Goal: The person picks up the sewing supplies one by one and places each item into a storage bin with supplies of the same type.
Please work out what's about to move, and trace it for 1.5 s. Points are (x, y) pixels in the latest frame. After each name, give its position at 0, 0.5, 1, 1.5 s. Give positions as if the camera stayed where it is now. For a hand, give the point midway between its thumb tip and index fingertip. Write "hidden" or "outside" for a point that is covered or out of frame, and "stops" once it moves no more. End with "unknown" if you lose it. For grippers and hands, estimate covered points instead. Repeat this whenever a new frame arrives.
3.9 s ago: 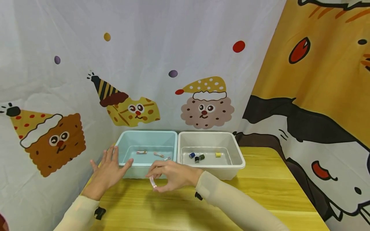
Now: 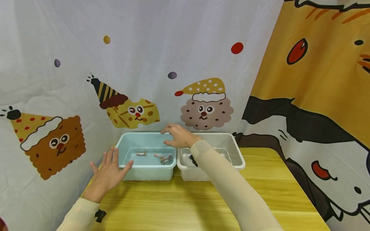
right hand: (162, 139) (163, 140) (166, 141) (173, 145)

